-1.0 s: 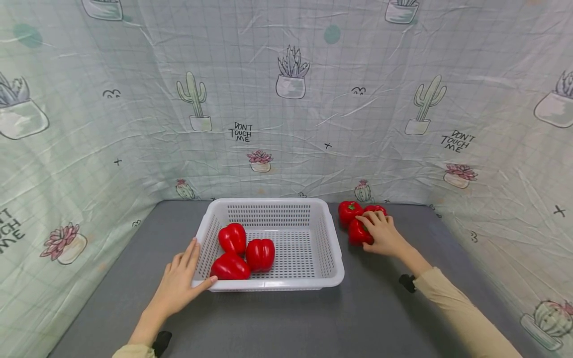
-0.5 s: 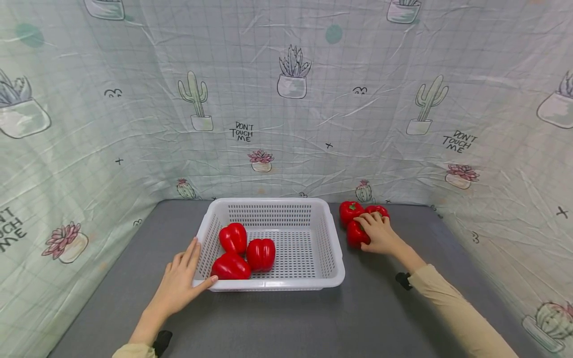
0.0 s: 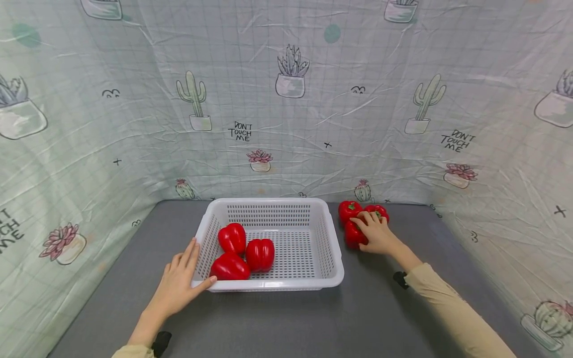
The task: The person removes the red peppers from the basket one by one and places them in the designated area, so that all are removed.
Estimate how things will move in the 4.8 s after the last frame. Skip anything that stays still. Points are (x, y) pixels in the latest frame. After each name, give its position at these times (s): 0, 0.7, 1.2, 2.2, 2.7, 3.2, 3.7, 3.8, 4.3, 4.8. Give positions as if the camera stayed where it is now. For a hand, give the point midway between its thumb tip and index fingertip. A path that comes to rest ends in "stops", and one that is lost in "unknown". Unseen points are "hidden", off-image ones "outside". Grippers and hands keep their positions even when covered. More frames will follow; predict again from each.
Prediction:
right hand: (354, 233) (353, 232) (351, 229) (311, 216) (273, 212) (251, 228) (253, 244) (254, 247) (252, 256) (251, 266)

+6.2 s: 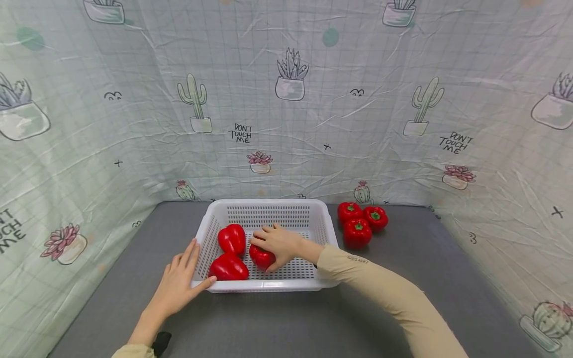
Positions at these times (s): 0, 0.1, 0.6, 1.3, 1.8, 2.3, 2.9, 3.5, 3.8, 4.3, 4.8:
red bell pepper: (262, 255) (263, 254) (268, 248) (299, 246) (326, 247) (353, 247) (377, 246) (392, 241) (392, 239) (388, 236) (384, 235)
right hand: (256, 258) (256, 257) (260, 252) (293, 251) (318, 252) (346, 250) (372, 247) (384, 241) (385, 239) stops

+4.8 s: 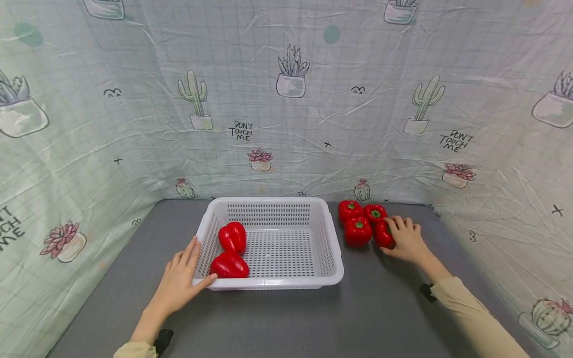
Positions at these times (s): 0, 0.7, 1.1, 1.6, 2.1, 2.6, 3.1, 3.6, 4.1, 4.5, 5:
right hand: (382, 235) (376, 236) (374, 235) (374, 235) (372, 231) (353, 228) (322, 223) (282, 212) (252, 214) (238, 225) (231, 231)

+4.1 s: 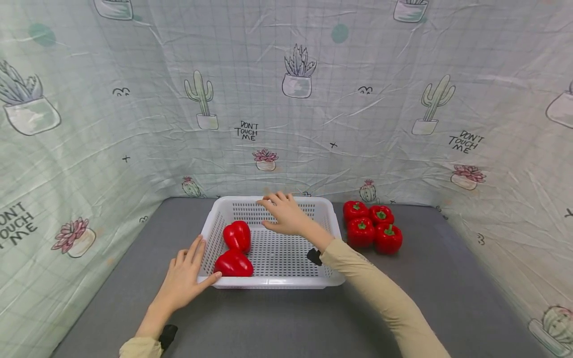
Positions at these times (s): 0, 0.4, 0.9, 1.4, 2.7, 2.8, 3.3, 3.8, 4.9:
red bell pepper: (237, 236) (237, 236) (237, 236) (236, 238) (247, 240) (248, 240) (257, 240) (263, 234) (284, 241)
right hand: (256, 214) (243, 224) (236, 230) (233, 237) (241, 243) (242, 242) (248, 241) (254, 236) (274, 244)

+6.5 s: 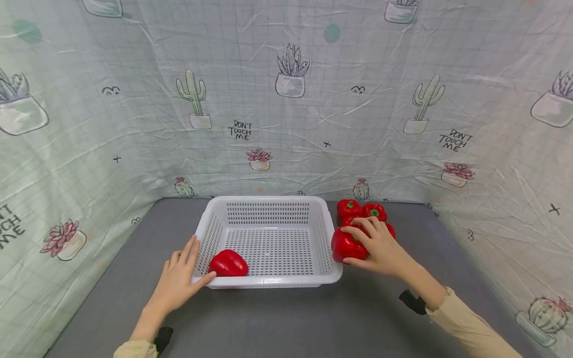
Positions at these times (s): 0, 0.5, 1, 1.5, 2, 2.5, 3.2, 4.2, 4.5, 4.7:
red bell pepper: (349, 246) (360, 248) (364, 251) stops
right hand: (343, 248) (355, 250) (358, 253) (356, 254) (354, 254) (355, 255) (354, 257) (348, 249) (342, 246) (333, 245)

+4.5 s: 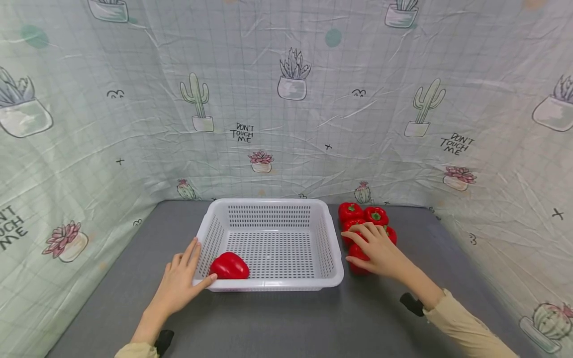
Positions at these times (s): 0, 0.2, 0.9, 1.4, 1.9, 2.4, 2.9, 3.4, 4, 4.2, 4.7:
red bell pepper: (229, 266) (229, 266) (229, 266) (229, 266) (229, 266) (229, 266) (228, 268) (229, 269) (237, 267) (238, 267) (241, 267)
right hand: (343, 249) (335, 248) (286, 234) (254, 229) (236, 240) (226, 256) (224, 267) (225, 270) (231, 271) stops

